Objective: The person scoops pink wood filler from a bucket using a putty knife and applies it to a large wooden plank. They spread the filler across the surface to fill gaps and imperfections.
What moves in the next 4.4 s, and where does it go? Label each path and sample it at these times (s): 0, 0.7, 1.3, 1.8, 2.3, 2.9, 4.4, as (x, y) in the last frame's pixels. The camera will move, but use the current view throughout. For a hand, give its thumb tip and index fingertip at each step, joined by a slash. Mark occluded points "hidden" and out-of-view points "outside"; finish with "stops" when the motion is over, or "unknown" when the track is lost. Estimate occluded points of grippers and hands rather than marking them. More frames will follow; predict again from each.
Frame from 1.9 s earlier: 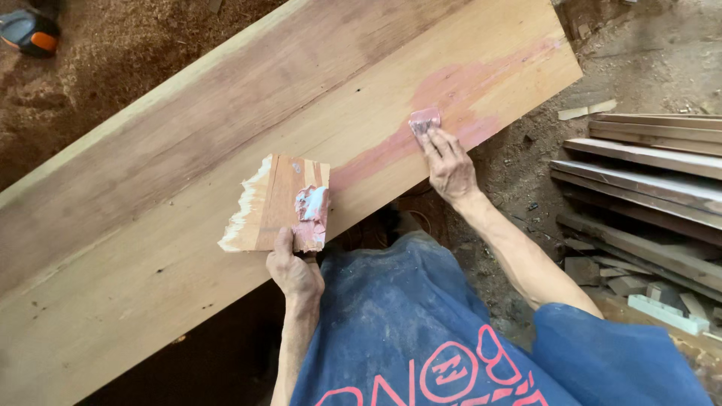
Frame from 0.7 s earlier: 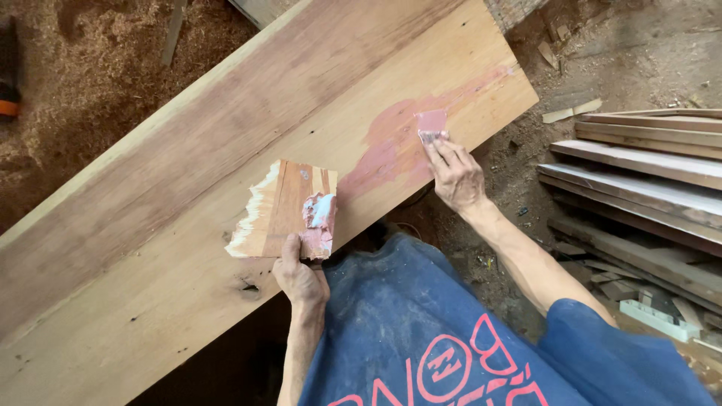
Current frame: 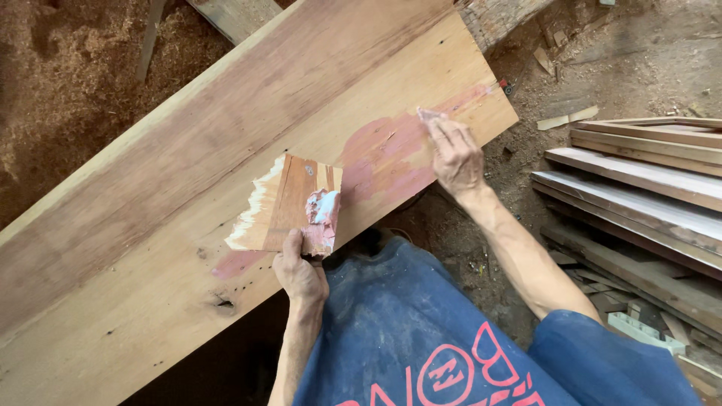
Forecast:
broken wood scrap palette with filler: (291, 206) (293, 196) (285, 207) (251, 222) (254, 229) (323, 169) (350, 130)
small flat putty scraper: (429, 116) (430, 122) (468, 81) (394, 130) (336, 193) (492, 7) (449, 37)
left hand: (292, 231)/(303, 225) (296, 221)/(304, 216) (285, 232)/(291, 221) (255, 247)/(264, 236) (258, 256)/(266, 241) (326, 193)/(333, 185) (354, 154)/(362, 149)
right hand: (428, 136)/(425, 123) (444, 128)/(429, 117) (467, 98)/(469, 90) (395, 149)/(395, 133) (346, 205)/(341, 190) (503, 26)/(498, 6) (470, 49)/(458, 35)

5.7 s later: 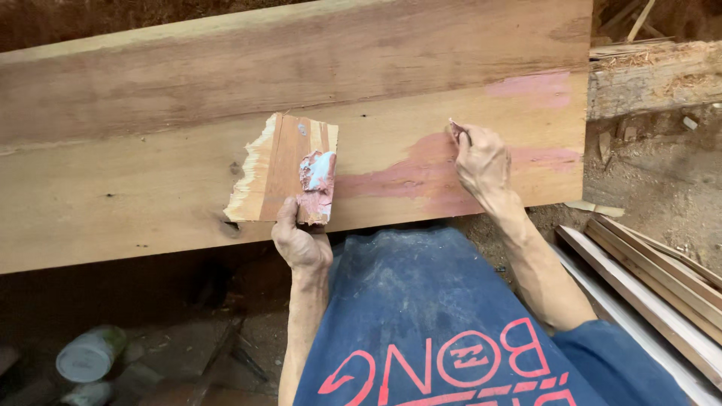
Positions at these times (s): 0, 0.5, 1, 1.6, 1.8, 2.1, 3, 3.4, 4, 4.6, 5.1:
broken wood scrap palette with filler: (285, 170) (313, 165) (370, 153) (363, 157) (370, 152) (373, 155) (365, 161) (332, 168) (262, 193) (226, 225) (201, 213)
small flat putty scraper: (455, 130) (502, 143) (596, 66) (546, 105) (528, 108) (462, 150) (449, 170) (571, 140) (405, 153) (343, 168) (359, 199)
left hand: (287, 200)/(295, 185) (314, 192)/(320, 177) (366, 182)/(376, 181) (359, 183)/(369, 178) (364, 183)/(373, 176) (367, 182)/(376, 177) (359, 188)/(367, 181) (329, 197)/(339, 193) (270, 222)/(281, 211) (230, 248)/(238, 233) (205, 237)/(219, 231)
right hand: (468, 131)/(465, 130) (494, 159)/(497, 144) (602, 63)/(596, 73) (537, 114)/(535, 111) (526, 127)/(529, 113) (464, 171)/(467, 150) (448, 189)/(455, 169) (565, 140)/(550, 154) (410, 157)/(411, 165) (357, 162)/(357, 163) (366, 222)/(356, 201)

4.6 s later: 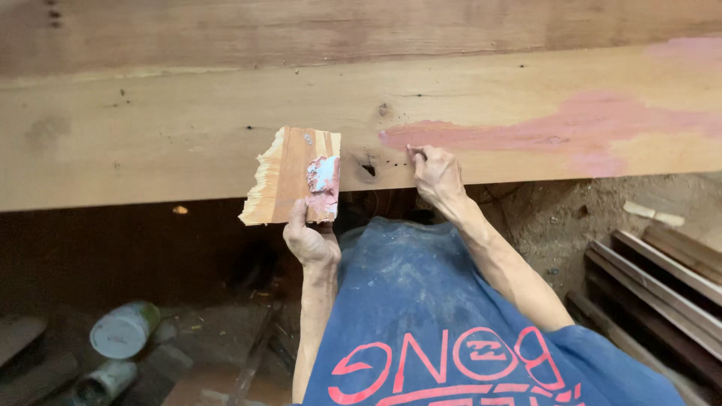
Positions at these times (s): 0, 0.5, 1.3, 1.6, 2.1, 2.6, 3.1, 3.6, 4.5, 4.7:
broken wood scrap palette with filler: (296, 177) (274, 159) (275, 163) (275, 161) (276, 159) (275, 154) (285, 162) (266, 153) (186, 187) (125, 167)
small flat putty scraper: (412, 151) (426, 182) (401, 158) (385, 163) (415, 160) (423, 171) (372, 153) (331, 219) (235, 224) (279, 170)
left hand: (295, 201)/(304, 188) (272, 184)/(286, 182) (273, 188)/(286, 181) (274, 188)/(286, 182) (274, 186)/(287, 179) (274, 184)/(285, 177) (279, 188)/(293, 181) (255, 186)/(266, 189) (163, 198)/(165, 211) (108, 189)/(112, 202)
right hand: (428, 147)/(427, 149) (428, 206)/(423, 183) (411, 186)/(402, 166) (396, 192)/(386, 172) (422, 183)/(421, 160) (431, 187)/(426, 169) (384, 177)/(380, 162) (350, 222)/(336, 218) (268, 224)/(239, 223) (298, 184)/(281, 176)

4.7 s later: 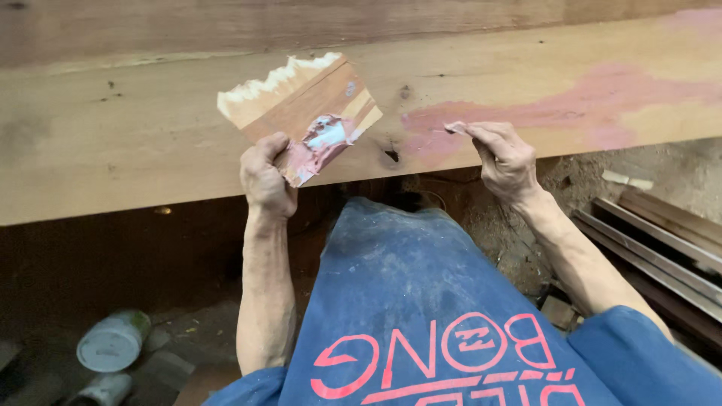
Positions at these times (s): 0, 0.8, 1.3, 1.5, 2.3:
broken wood scrap palette with filler: (305, 115) (322, 116) (360, 108) (421, 114) (454, 89)
small flat putty scraper: (456, 129) (470, 132) (451, 135) (476, 136) (621, 142)
left hand: (281, 137)/(288, 150) (294, 134)/(302, 140) (341, 127)/(353, 127) (404, 122)/(410, 132) (436, 100)/(442, 106)
right hand: (471, 144)/(461, 134) (463, 137)/(467, 135) (453, 154)/(456, 141) (476, 164)/(488, 145) (620, 145)/(611, 146)

